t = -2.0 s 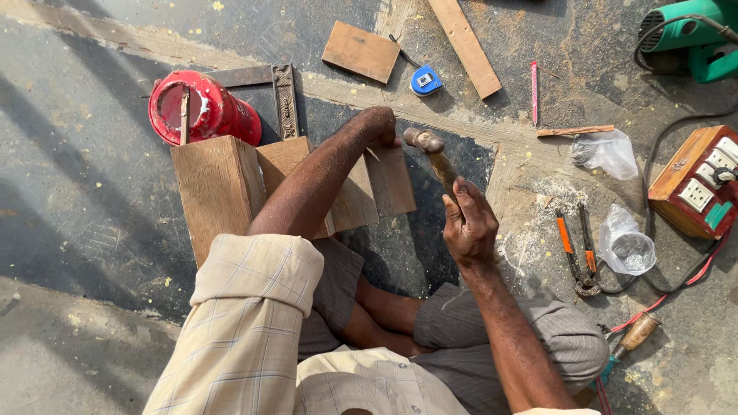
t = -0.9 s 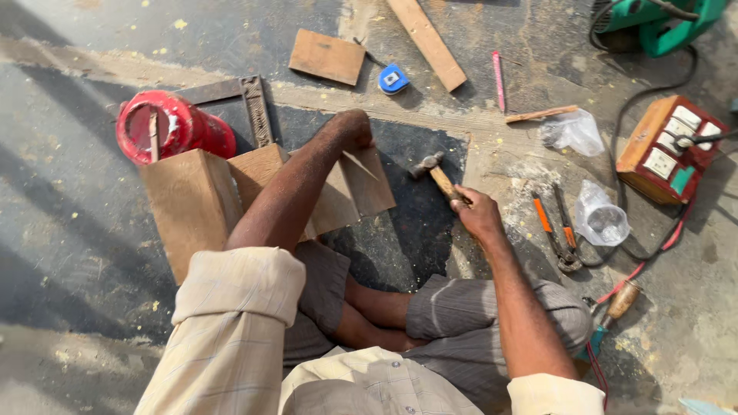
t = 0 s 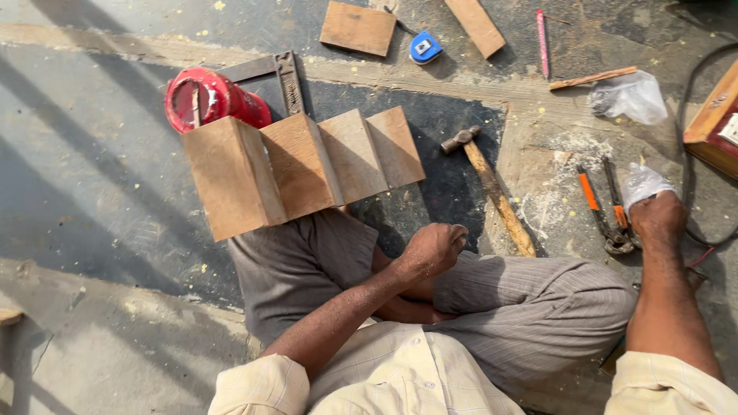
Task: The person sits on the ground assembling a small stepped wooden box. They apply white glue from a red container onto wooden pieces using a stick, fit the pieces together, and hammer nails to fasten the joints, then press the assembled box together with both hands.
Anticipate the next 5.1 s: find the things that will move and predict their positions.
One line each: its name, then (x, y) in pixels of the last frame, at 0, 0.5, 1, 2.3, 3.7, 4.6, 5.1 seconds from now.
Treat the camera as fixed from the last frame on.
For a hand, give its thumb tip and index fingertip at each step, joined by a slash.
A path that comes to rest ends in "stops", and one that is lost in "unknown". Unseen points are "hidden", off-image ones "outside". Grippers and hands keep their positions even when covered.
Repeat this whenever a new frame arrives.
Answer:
wooden-handled hammer: (490, 184) (490, 184) (490, 184) (490, 184) (490, 184) (481, 150) (450, 161)
left hand: (461, 241)/(463, 233) (457, 240)/(458, 238) (457, 243)/(457, 239) (452, 245)/(454, 239) (439, 179)/(437, 164) (408, 138)/(405, 134) (410, 142)/(411, 135)
right hand: (625, 187)/(636, 185) (639, 185)/(649, 181) (636, 189)/(644, 179) (638, 189)/(649, 188) (445, 169)/(447, 168) (481, 170)/(497, 137) (462, 178)/(458, 145)

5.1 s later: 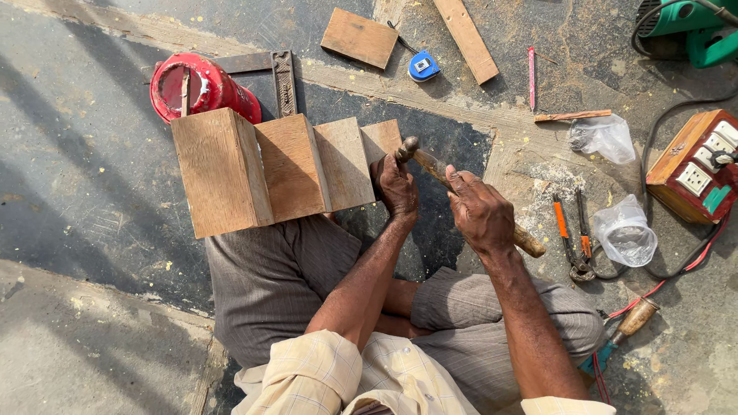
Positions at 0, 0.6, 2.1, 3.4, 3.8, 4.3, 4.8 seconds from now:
wooden-handled hammer: (447, 180) (444, 177) (429, 184) (436, 180) (483, 182) (484, 224) (484, 224)
stepped wooden box: (293, 168) (295, 166) (302, 165) (304, 165) (297, 165) (324, 141) (346, 119)
left hand: (400, 158)/(400, 152) (404, 160)/(403, 153) (426, 194)/(411, 169) (425, 199)/(412, 171) (420, 180)/(406, 153) (287, 135)/(255, 129) (275, 106)/(242, 92)
right hand: (449, 198)/(448, 166) (455, 191)/(454, 167) (451, 199)/(449, 172) (445, 196)/(448, 172) (481, 188)/(493, 164) (431, 149)/(387, 143) (438, 90)/(434, 89)

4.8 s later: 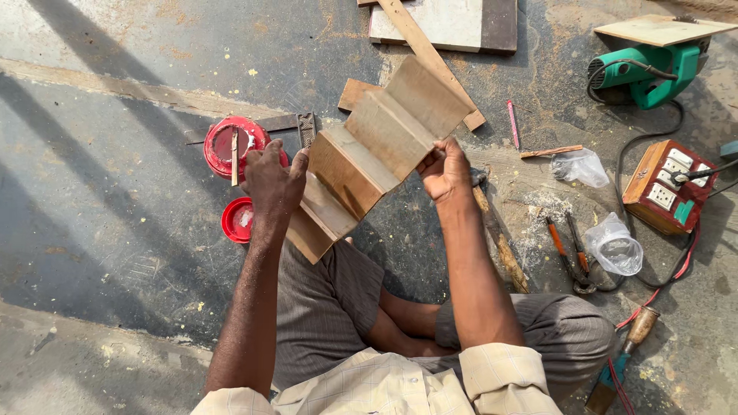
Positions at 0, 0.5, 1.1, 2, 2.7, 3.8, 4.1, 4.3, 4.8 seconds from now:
stepped wooden box: (367, 161) (428, 146) (408, 149) (409, 148) (411, 146) (409, 181) (418, 178) (403, 165) (383, 214)
left hand: (306, 155)/(277, 146) (376, 195)/(378, 192) (385, 130)/(390, 137) (386, 132)/(388, 139) (387, 139)/(393, 142) (379, 169)/(378, 136) (383, 168)/(383, 139) (362, 146)/(363, 127) (335, 142)/(348, 175)
right hand: (437, 135)/(434, 135) (473, 141)/(473, 118) (460, 141)/(460, 120) (427, 194)/(424, 173) (473, 144)/(481, 121) (447, 195)/(458, 170) (455, 185)/(459, 170) (447, 184)/(454, 163) (351, 270)/(350, 261)

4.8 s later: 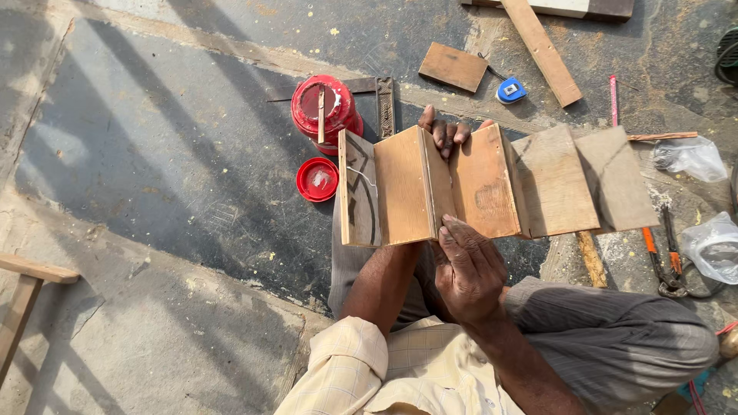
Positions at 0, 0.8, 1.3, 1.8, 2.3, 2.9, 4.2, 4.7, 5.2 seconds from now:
stepped wooden box: (482, 184) (502, 243) (550, 230) (516, 238) (500, 241) (466, 187) (466, 187) (500, 237) (499, 236)
wooden glue stick: (321, 114) (321, 114) (321, 114) (321, 114) (321, 114) (321, 114) (470, 129) (528, 186) (513, 183)
left hand: (422, 109)/(434, 144) (511, 141)/(515, 167) (484, 174)/(498, 172) (481, 180)/(485, 189) (462, 207)/(467, 208) (371, 206)/(379, 193) (351, 163)/(342, 145) (464, 205)/(458, 189) (465, 204)/(455, 184)
right hand: (440, 238)/(442, 228) (532, 222)/(531, 202) (572, 206)/(568, 193) (546, 219)/(536, 214) (532, 224)/(528, 217) (346, 119)/(350, 132) (502, 130)/(505, 139) (558, 196)/(553, 191) (542, 189)/(542, 180)

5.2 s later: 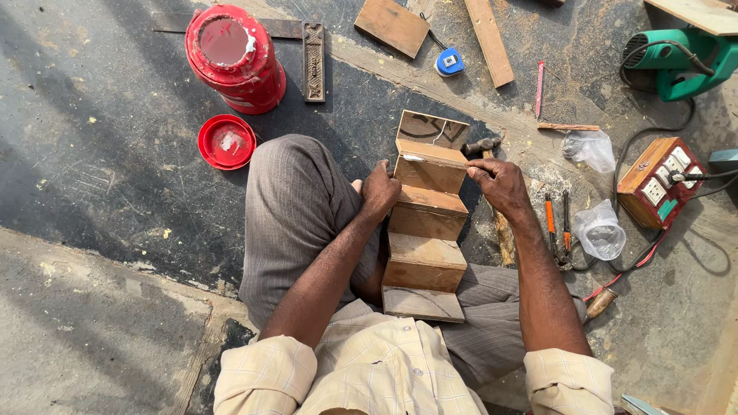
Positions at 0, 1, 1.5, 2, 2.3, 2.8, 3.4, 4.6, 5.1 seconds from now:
stepped wooden box: (427, 219) (428, 222) (428, 223) (428, 224) (429, 223) (435, 185) (427, 219) (423, 219) (416, 234)
wooden glue stick: (442, 163) (475, 176) (483, 181) (488, 187) (492, 189) (253, 57) (229, 63) stops
left hand: (394, 181)/(385, 158) (389, 186)/(383, 163) (388, 186)/(383, 163) (388, 188)/(383, 165) (392, 186)/(385, 163) (408, 171)/(402, 159) (401, 184)/(404, 177) (400, 187)/(404, 176) (385, 164)/(401, 173)
right hand: (469, 172)/(469, 163) (501, 192)/(502, 183) (507, 199)/(509, 189) (506, 202)/(509, 192) (510, 207)/(513, 196) (289, 67)/(284, 80) (483, 130)/(446, 113) (428, 195)/(443, 166) (401, 178)/(417, 160)

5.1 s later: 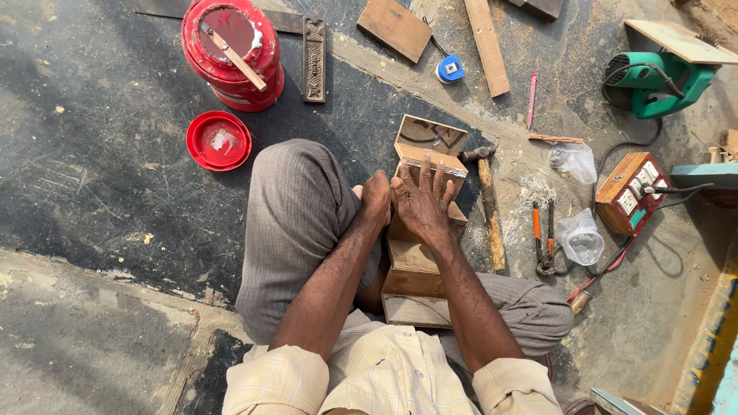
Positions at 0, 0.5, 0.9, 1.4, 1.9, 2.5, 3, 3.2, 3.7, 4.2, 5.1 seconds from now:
stepped wooden box: (417, 242) (424, 234) (425, 235) (427, 229) (423, 230) (422, 232) (424, 230) stops
right hand: (400, 184)/(413, 166) (409, 184)/(413, 167) (409, 192)/(408, 174) (436, 180)/(422, 166) (476, 202)/(460, 177) (448, 200)/(446, 177) (454, 190)/(447, 167) (451, 192)/(443, 172) (419, 185)/(407, 163) (459, 188)/(443, 171) (427, 185)/(409, 168)

